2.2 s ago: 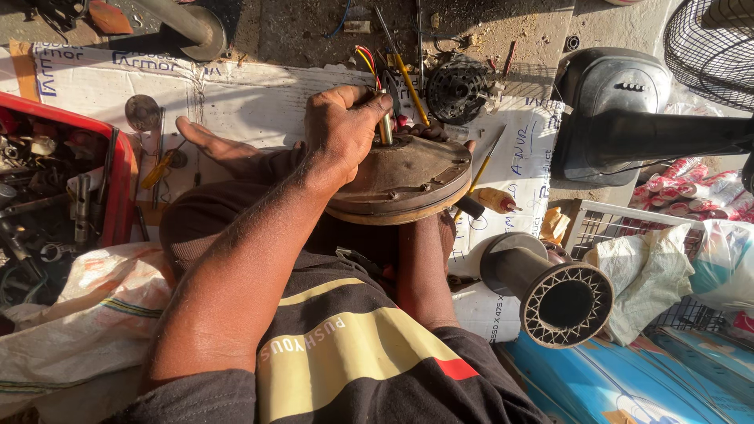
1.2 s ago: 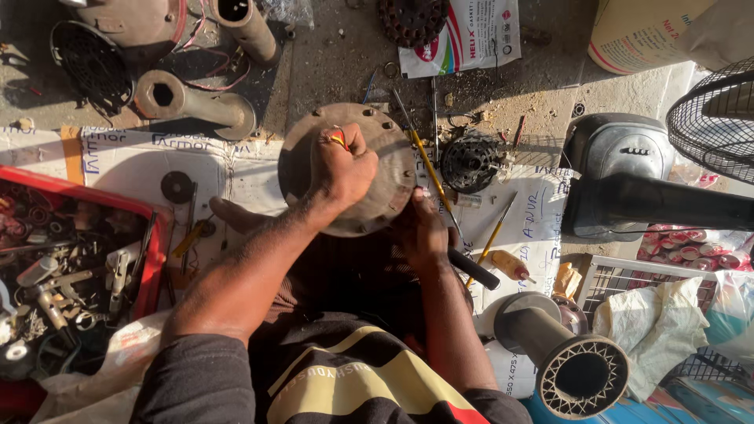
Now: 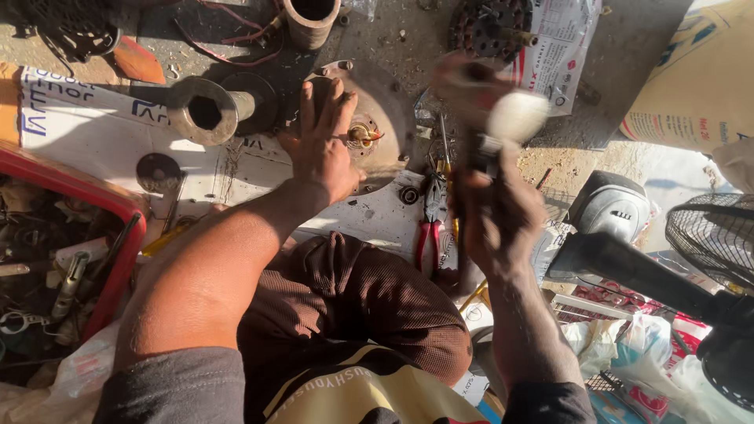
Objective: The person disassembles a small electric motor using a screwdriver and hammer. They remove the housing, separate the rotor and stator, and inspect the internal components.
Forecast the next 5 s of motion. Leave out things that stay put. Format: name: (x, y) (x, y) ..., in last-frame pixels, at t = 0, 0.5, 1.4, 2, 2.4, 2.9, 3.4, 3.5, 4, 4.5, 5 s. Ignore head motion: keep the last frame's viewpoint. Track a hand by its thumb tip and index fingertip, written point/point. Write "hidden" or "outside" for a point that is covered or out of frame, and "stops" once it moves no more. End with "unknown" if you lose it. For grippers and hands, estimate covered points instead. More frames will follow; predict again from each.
round metal motor with wires: (351, 127) (356, 130) (351, 142) (360, 151) (338, 139) (353, 143) (353, 152) (363, 138) stops
black-handled hammer: (485, 147) (530, 171) (461, 223) (506, 160) (449, 212) (605, 172) (458, 258) (448, 268) (426, 248) (441, 278) (447, 292)
left hand: (359, 176)/(352, 98) (350, 164)/(358, 107) (373, 186)/(349, 102) (362, 178)/(350, 102) (339, 173)/(362, 115) (366, 186)/(346, 110) (351, 184)/(342, 130) (335, 182)/(328, 147) (209, 294)/(199, 288) (219, 271)/(195, 248) (206, 263)/(190, 253)
right hand: (468, 185)/(477, 148) (468, 188)/(474, 159) (456, 205)/(461, 167) (476, 173)/(473, 146) (431, 204)/(437, 170) (537, 215)/(514, 189) (440, 261)/(445, 236) (437, 273)/(442, 246) (432, 275)/(437, 253) (414, 266)/(421, 248) (375, 273)/(376, 256)

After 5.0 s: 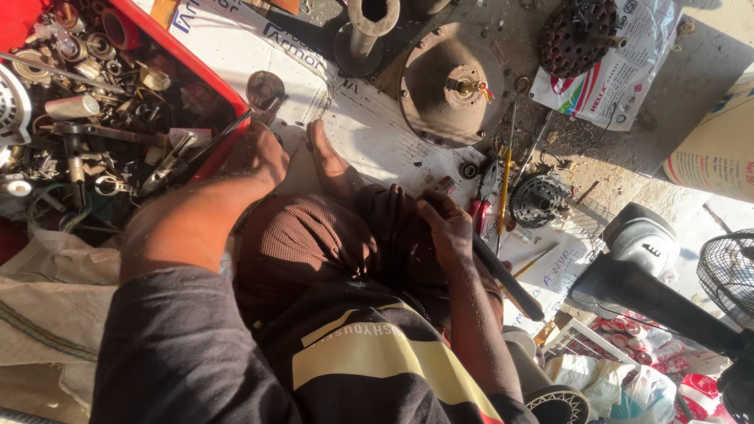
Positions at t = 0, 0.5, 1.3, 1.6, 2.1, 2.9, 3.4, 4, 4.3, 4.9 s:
round metal motor with wires: (452, 86) (452, 86) (452, 86) (452, 86) (452, 86) (447, 80) (439, 105) (422, 103) (429, 98) (437, 120)
black-handled hammer: (478, 247) (472, 246) (473, 228) stops
small yellow screwdriver: hidden hidden (480, 149) (487, 125) (494, 96) (466, 106) (464, 139) (446, 157) (441, 172) (432, 183)
left hand: (268, 152)/(257, 139) (274, 133)/(269, 134) (474, 77)/(471, 75) (475, 92)/(470, 102) (473, 99)/(466, 112) (412, 82)/(407, 84) (389, 97)/(397, 98) (452, 98)/(443, 116) (477, 123)/(459, 131) (475, 140)/(454, 152)
right hand: (421, 204)/(424, 193) (417, 200)/(419, 188) (482, 151)/(490, 134) (490, 126)/(497, 110) (498, 99)/(501, 76) (471, 105)/(471, 107) (468, 143)/(471, 131) (492, 155)/(465, 165) (483, 146)/(461, 147) (441, 116)/(439, 115)

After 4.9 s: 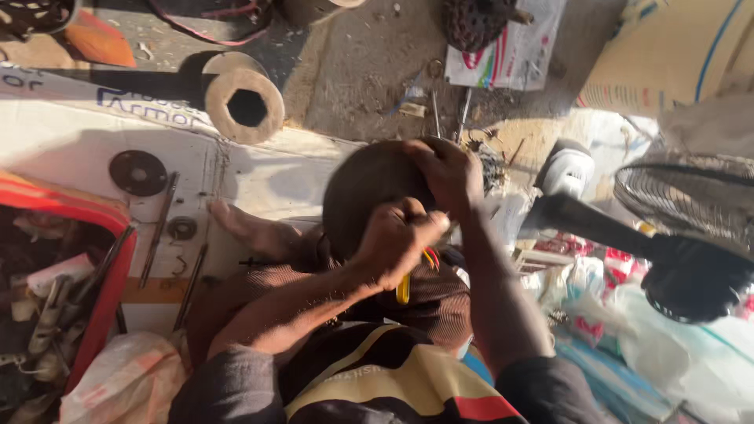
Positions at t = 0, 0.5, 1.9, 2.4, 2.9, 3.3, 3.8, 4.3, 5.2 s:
round metal motor with wires: (386, 206) (363, 187) (351, 180) stops
small yellow screwdriver: (404, 280) (390, 239) (375, 223) (372, 205) (368, 215) stops
left hand: (435, 228)/(417, 245) (394, 201)/(401, 184) (350, 168)/(385, 172) (417, 201)/(399, 194) (391, 380)/(381, 227) outside/(392, 299) outside/(422, 348) outside/(404, 363) outside/(382, 328)
right hand: (389, 203)/(383, 189) (418, 201)/(394, 199) (371, 254)/(373, 235) (371, 256)/(368, 242) (370, 283)/(372, 253) (380, 327)/(374, 310) (400, 363)/(392, 346) (391, 385)/(390, 374) (403, 370)/(402, 362)

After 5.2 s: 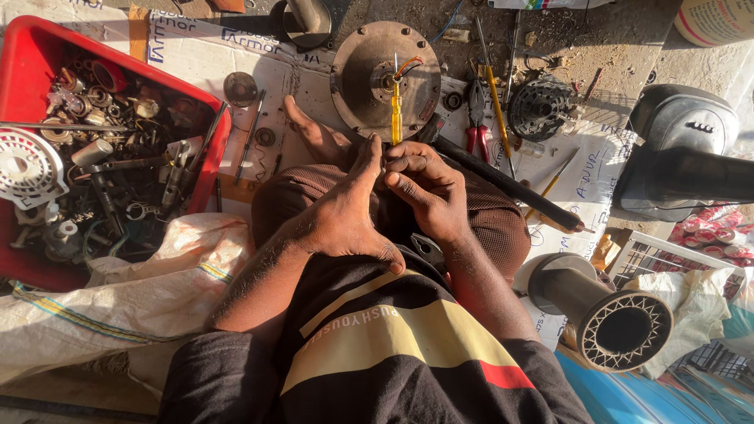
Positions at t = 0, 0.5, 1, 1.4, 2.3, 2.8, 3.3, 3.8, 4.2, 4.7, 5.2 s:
round metal motor with wires: (385, 79) (385, 79) (385, 79) (385, 79) (366, 85) (382, 87) (391, 87) (379, 76) (377, 59) (387, 70) (387, 70)
small yellow screwdriver: (396, 104) (396, 104) (396, 104) (396, 104) (379, 117) (367, 129) (371, 116) (380, 115) (382, 98) (238, 143) hidden
left hand: (399, 269)/(371, 137) (396, 268)/(365, 133) (380, 284)/(382, 149) (376, 289)/(407, 177) (397, 61)/(405, 74) (411, 56)/(396, 79) (404, 50)/(397, 56) (408, 61)/(399, 66) (398, 45)/(398, 41) (254, 116)/(253, 103) (260, 141)/(250, 135)
right hand: (391, 180)/(390, 171) (384, 187)/(379, 178) (395, 174)/(386, 145) (390, 171)/(376, 154) (380, 142)/(383, 134) (390, 23)/(406, 43) (420, 21)/(424, 54) (492, 94)/(490, 104) (582, 186)/(586, 183) (661, 236)/(662, 237) (500, 260)/(505, 260)

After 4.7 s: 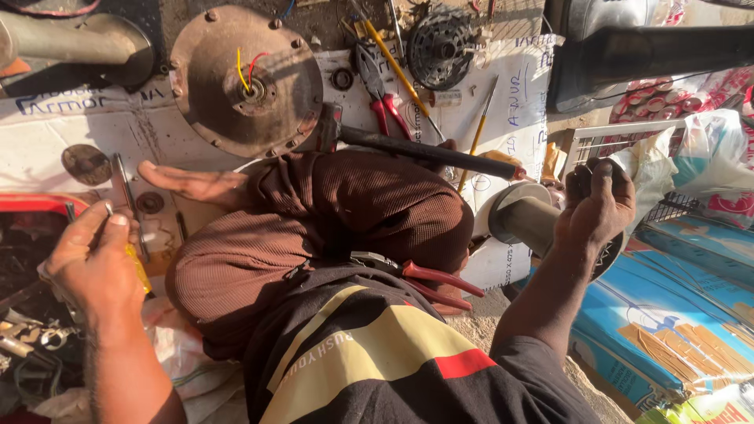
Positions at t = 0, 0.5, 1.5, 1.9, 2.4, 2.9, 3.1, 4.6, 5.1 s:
round metal motor with wires: (246, 82) (246, 82) (254, 99) (270, 149) (282, 155) (275, 161) (275, 162) (272, 155) (274, 154)
long green-handled screwdriver: hidden hidden hidden (521, 222) (683, 226) (405, 70) (375, 70) hidden hidden
left hand: (128, 222)/(119, 207) (155, 233)/(141, 232) (275, 81)/(209, 37) (276, 116)/(239, 120) (300, 124)/(283, 106) (272, 122)/(270, 115) stops
right hand: (597, 159)/(597, 158) (459, 211)/(463, 207) (464, 221)/(463, 217) (544, 268)/(550, 253) (654, 206)/(663, 185) (489, 30)/(471, 17) (439, 27)/(421, 15) unknown

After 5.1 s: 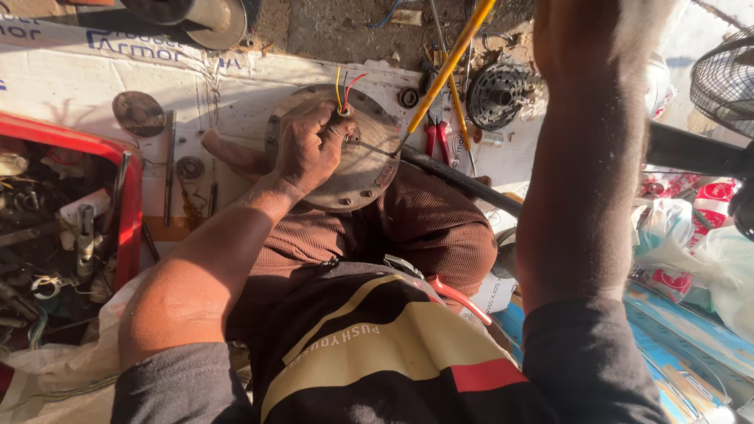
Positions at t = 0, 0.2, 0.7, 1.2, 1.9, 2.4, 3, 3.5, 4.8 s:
round metal motor with wires: (335, 147) (332, 147) (332, 138) (324, 151) (326, 141) (309, 95) (314, 87) stops
long green-handled screwdriver: hidden hidden (496, 17) (479, 38) (572, 59) (648, 80) (538, 67) (540, 61) (496, 89)
left hand: (349, 120)/(348, 114) (347, 117)/(344, 114) (328, 107)/(328, 103) (341, 119)/(321, 104) (351, 122)/(301, 91) (331, 133)/(322, 43) (332, 116)/(282, 36) (334, 118)/(283, 38) (337, 124)/(243, 80)

